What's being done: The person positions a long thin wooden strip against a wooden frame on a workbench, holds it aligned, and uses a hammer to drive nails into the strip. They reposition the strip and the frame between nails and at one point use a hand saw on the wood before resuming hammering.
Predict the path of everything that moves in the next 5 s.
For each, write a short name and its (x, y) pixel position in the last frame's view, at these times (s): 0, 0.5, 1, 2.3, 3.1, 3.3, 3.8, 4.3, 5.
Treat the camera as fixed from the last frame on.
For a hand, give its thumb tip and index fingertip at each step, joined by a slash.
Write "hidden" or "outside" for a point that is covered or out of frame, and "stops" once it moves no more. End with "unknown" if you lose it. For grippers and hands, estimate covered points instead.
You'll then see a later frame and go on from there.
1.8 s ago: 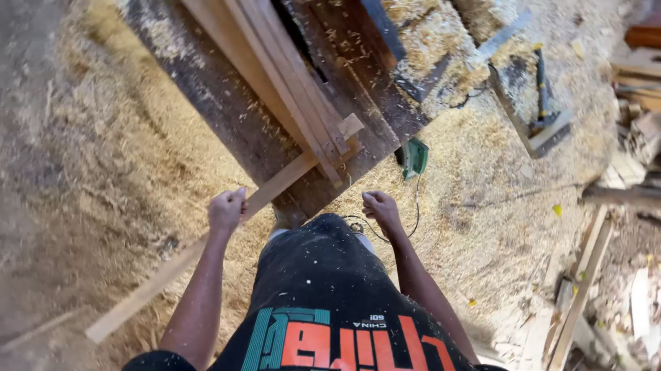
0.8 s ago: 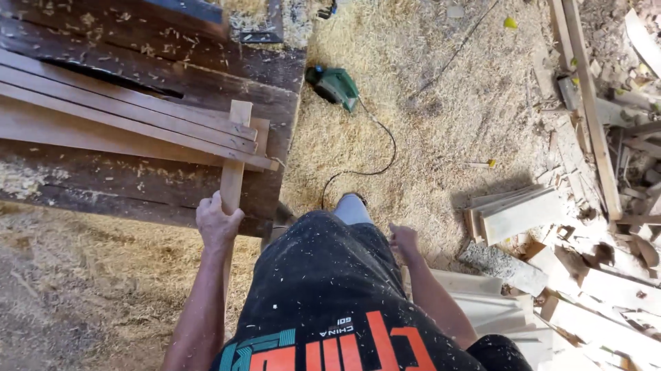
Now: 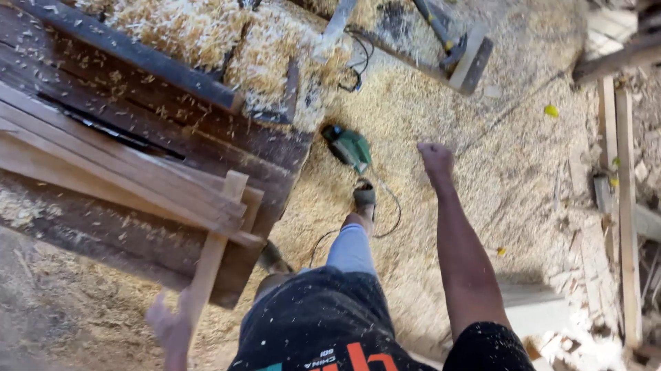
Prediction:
claw hammer with yellow and black handle: (438, 31) (438, 31) outside (195, 248) (152, 232) (127, 269) (176, 263) (164, 251) (188, 265)
left hand: (187, 291)/(162, 292) (262, 362)/(268, 369) (237, 276)/(216, 284) (225, 156)/(200, 144) (211, 168)/(186, 151) (211, 166)/(187, 150) (215, 160)/(191, 145) (217, 164)/(192, 146) (214, 161)/(191, 141)
right hand: (421, 143)/(424, 152) (467, 16)/outside outside (278, 190)/(269, 192) (196, 162)/(198, 168) (215, 222)/(212, 222) (250, 220)/(245, 219) (207, 194)/(209, 198) (251, 230)/(247, 227)

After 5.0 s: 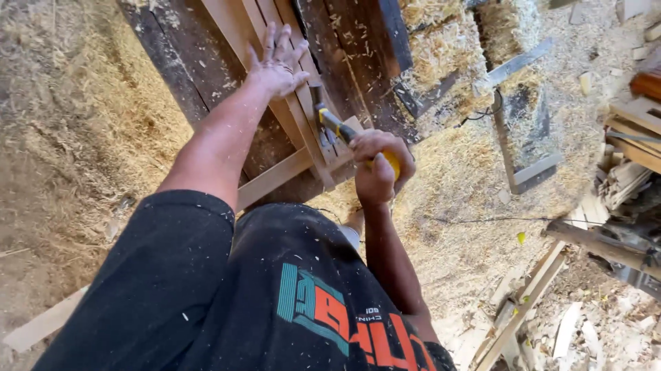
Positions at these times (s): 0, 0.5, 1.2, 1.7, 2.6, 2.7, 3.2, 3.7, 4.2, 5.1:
claw hammer with yellow and black handle: (346, 134) (340, 147) (334, 159) (326, 115) (391, 210) (376, 202) (372, 168) (469, 104) (479, 92) (479, 92)
thin wooden strip: (308, 105) (308, 105) (308, 105) (308, 105) (308, 105) (308, 105) (308, 105) (308, 105) (308, 105) outside
thin wooden strip: (313, 77) (313, 77) (313, 77) (313, 77) (313, 77) (313, 77) (313, 77) (313, 77) outside outside
left hand: (309, 75)/(305, 43) (311, 74)/(305, 41) (311, 72)/(306, 37) (308, 74)/(303, 40) (305, 81)/(299, 48) (293, 106)/(283, 71) (277, 174)/(286, 138) (271, 171)/(261, 137) (253, 159)/(236, 132) (246, 180)/(230, 164)
right hand: (382, 158)/(370, 151) (377, 163)/(363, 157) (376, 169)/(363, 164) (349, 87)/(342, 97) (388, 237)/(397, 222) (378, 243)/(385, 234) (348, 204)/(358, 206) (438, 127)/(438, 133) (344, 63)/(360, 37) (381, 56)/(390, 37)

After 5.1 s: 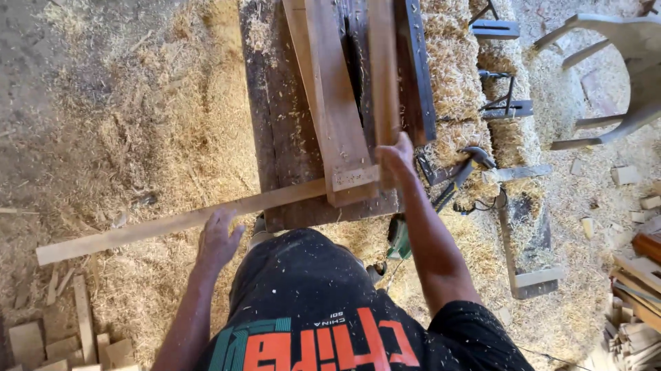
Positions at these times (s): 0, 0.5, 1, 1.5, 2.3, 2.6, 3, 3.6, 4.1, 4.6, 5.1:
thin wooden strip, slightly longer: (319, 93) (319, 93) (319, 93) (313, 104) (404, 117) stops
thin wooden strip: (379, 82) (442, 98) (436, 112) (423, 125) (423, 125) (422, 124) (439, 123) (422, 135) (415, 131) (464, 127) (437, 113)
thin wooden strip: (390, 82) (449, 99) (440, 113) (445, 125) stops
left hand: (244, 227)/(235, 211) (239, 236)/(228, 220) (241, 223)/(231, 206) (248, 221)/(241, 202) (237, 215)/(232, 195) (242, 217)/(235, 197) (238, 220)/(233, 200) (232, 223)/(225, 205) (225, 236)/(217, 217) (229, 226)/(222, 208) (245, 218)/(239, 199)
right hand: (379, 151)/(388, 139) (429, 162)/(435, 160) (415, 152)/(435, 148) (326, 175)/(326, 175) (436, 192)/(451, 187) (429, 201)/(434, 197) (455, 191)/(460, 189) (441, 205)/(439, 199) (409, 208)/(426, 202) (478, 189)/(487, 194) (425, 165)/(429, 173)

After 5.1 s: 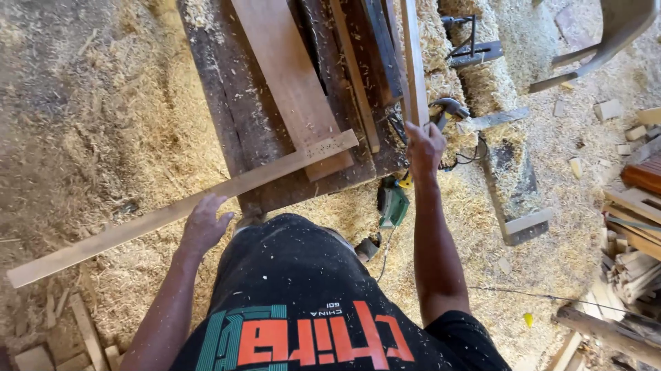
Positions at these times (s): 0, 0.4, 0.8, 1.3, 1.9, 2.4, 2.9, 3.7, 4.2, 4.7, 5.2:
wide board jig with long cross arm: (291, 85) (290, 79) (277, 86) (255, 89) (257, 88) stops
thin wooden strip: (414, 64) (333, 81) (309, 85) (311, 91) (309, 93) (312, 95) stops
left hand: (233, 214)/(223, 196) (246, 203)/(229, 172) (207, 212)/(184, 198) (191, 239)/(173, 215) (195, 242)/(176, 216) (198, 240)/(177, 215) (198, 242)/(178, 218) (200, 244)/(180, 219) stops
right hand: (407, 125)/(412, 133) (360, 161)/(361, 155) (342, 163)/(352, 152) (334, 161)/(343, 148) (328, 154)/(338, 151) (329, 151)/(340, 147) (328, 149)/(338, 143) (326, 150)/(336, 146) stops

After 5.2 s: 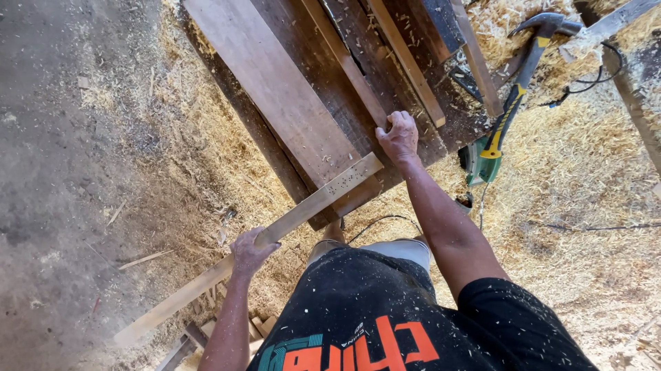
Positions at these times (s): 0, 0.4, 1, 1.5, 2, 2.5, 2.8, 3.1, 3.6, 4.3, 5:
wide board jig with long cross arm: (274, 91) (274, 94) (288, 91) (286, 86) (288, 83) (291, 91) (292, 98) (296, 104) stops
thin wooden strip: (347, 64) (350, 69) (353, 74) (353, 74) (357, 76) (360, 85) (361, 88) (362, 88) (366, 93) (371, 99) (363, 90)
left hand: (283, 249)/(264, 227) (284, 247)/(268, 227) (285, 231)/(273, 209) (313, 194)/(298, 174) (356, 107)/(346, 78) (356, 95)/(355, 75) (354, 95)/(349, 72) (353, 92)/(345, 67) (351, 93)/(340, 62) (364, 93)/(337, 61) (363, 94)/(338, 57)
right hand: (378, 128)/(389, 120) (379, 129)/(390, 120) (377, 133)/(391, 122) (376, 132)/(391, 121) (378, 133)/(392, 123) (384, 141)/(393, 121) (383, 139)/(391, 121) (379, 133)/(389, 115) (383, 142)/(396, 122) (388, 149)/(400, 133) (393, 153)/(399, 139)

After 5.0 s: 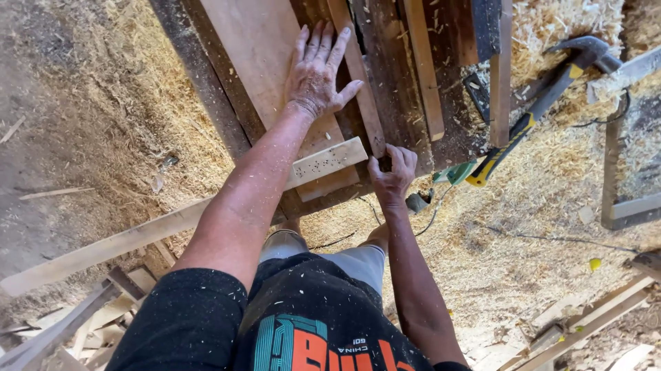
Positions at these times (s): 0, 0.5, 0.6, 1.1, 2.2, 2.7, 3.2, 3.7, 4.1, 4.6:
wide board jig with long cross arm: (271, 72) (269, 80) (266, 77) (266, 87) stops
thin wooden strip: (359, 74) (357, 75) (356, 73) (360, 87) (348, 51) (350, 53) stops
left hand: (360, 82)/(343, 25) (359, 83)/(339, 26) (358, 82)/(338, 26) (357, 85)/(333, 29) (338, 61)/(338, 22) (340, 64)/(340, 25) stops
right hand: (374, 159)/(386, 147) (375, 160)/(386, 147) (375, 160)/(386, 147) (372, 157)/(384, 145) (347, 73)/(362, 54) (351, 81)/(364, 61) stops

